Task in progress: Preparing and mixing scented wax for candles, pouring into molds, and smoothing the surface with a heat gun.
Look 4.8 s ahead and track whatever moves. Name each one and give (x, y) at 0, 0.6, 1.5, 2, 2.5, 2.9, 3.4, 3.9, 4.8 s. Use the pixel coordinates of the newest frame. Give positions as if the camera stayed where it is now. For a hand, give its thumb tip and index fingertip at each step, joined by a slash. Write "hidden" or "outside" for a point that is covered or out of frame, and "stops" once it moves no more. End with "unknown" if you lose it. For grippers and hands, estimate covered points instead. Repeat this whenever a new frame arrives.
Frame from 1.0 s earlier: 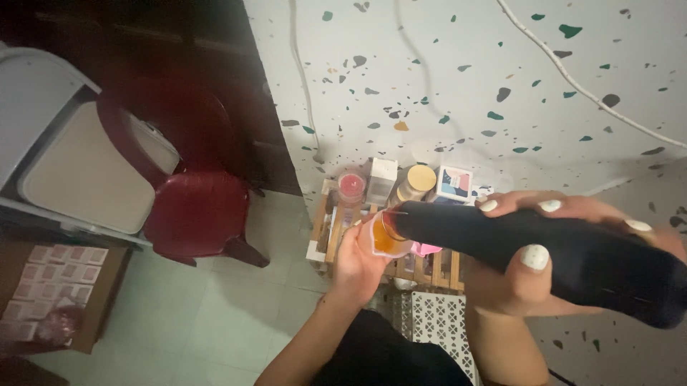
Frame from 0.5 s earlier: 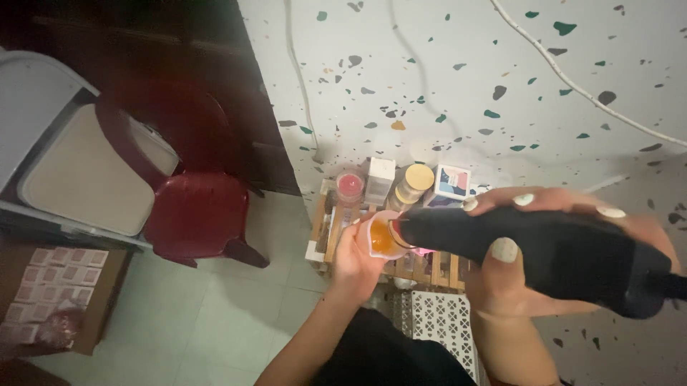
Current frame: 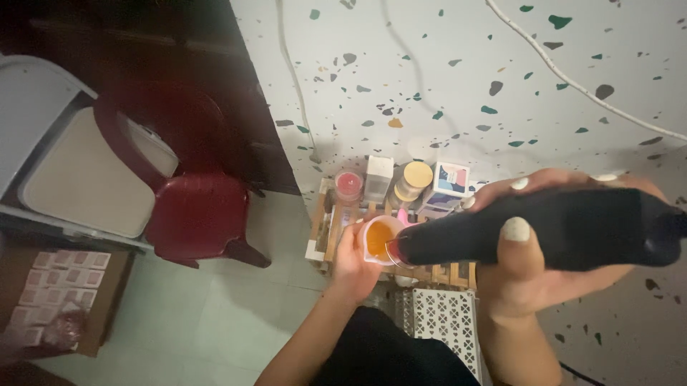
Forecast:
black heat gun: (542, 231) (542, 229) (536, 233) (535, 236) (536, 233) (533, 240) (505, 255) (491, 236) (490, 215)
small pink pouring cup: (382, 240) (378, 246) (372, 248) (371, 250) (375, 249) (378, 242) (377, 237) (373, 236) (371, 238)
right hand: (511, 216)/(603, 200) (540, 219)/(610, 194) (556, 220)/(594, 199) (559, 225)/(603, 200) (559, 224)/(598, 203) (539, 229)/(627, 211) (448, 238)/(520, 211) (437, 222)/(533, 204) (451, 203)/(546, 178)

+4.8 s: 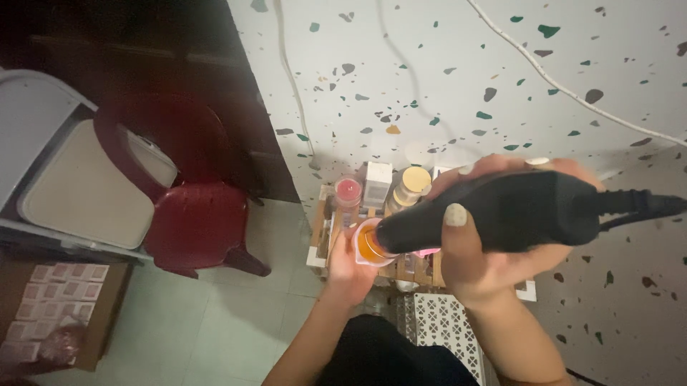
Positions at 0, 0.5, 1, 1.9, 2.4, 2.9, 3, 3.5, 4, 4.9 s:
black heat gun: (492, 214) (501, 206) (523, 223) (528, 233) (523, 225) (524, 220) (523, 219) (520, 217) (501, 197) (502, 186)
small pink pouring cup: (374, 242) (376, 242) (361, 229) (354, 216) (353, 204) (351, 198) (351, 198) (349, 198) (356, 212) (369, 226)
left hand: (348, 228)/(378, 222) (352, 226)/(378, 221) (344, 205)/(365, 204) (341, 184)/(368, 191) (340, 169)/(368, 182) (338, 162)/(366, 173) (339, 162)/(367, 174) (338, 165)/(365, 176) (344, 179)/(377, 190) (360, 200)/(387, 208)
right hand: (453, 204)/(543, 178) (466, 198)/(560, 168) (508, 203)/(586, 183) (523, 226)/(496, 181) (512, 220)/(506, 189) (600, 264)/(566, 184) (594, 256)/(576, 177) (656, 230)/(601, 156) (477, 177)/(570, 162) (485, 166)/(578, 140)

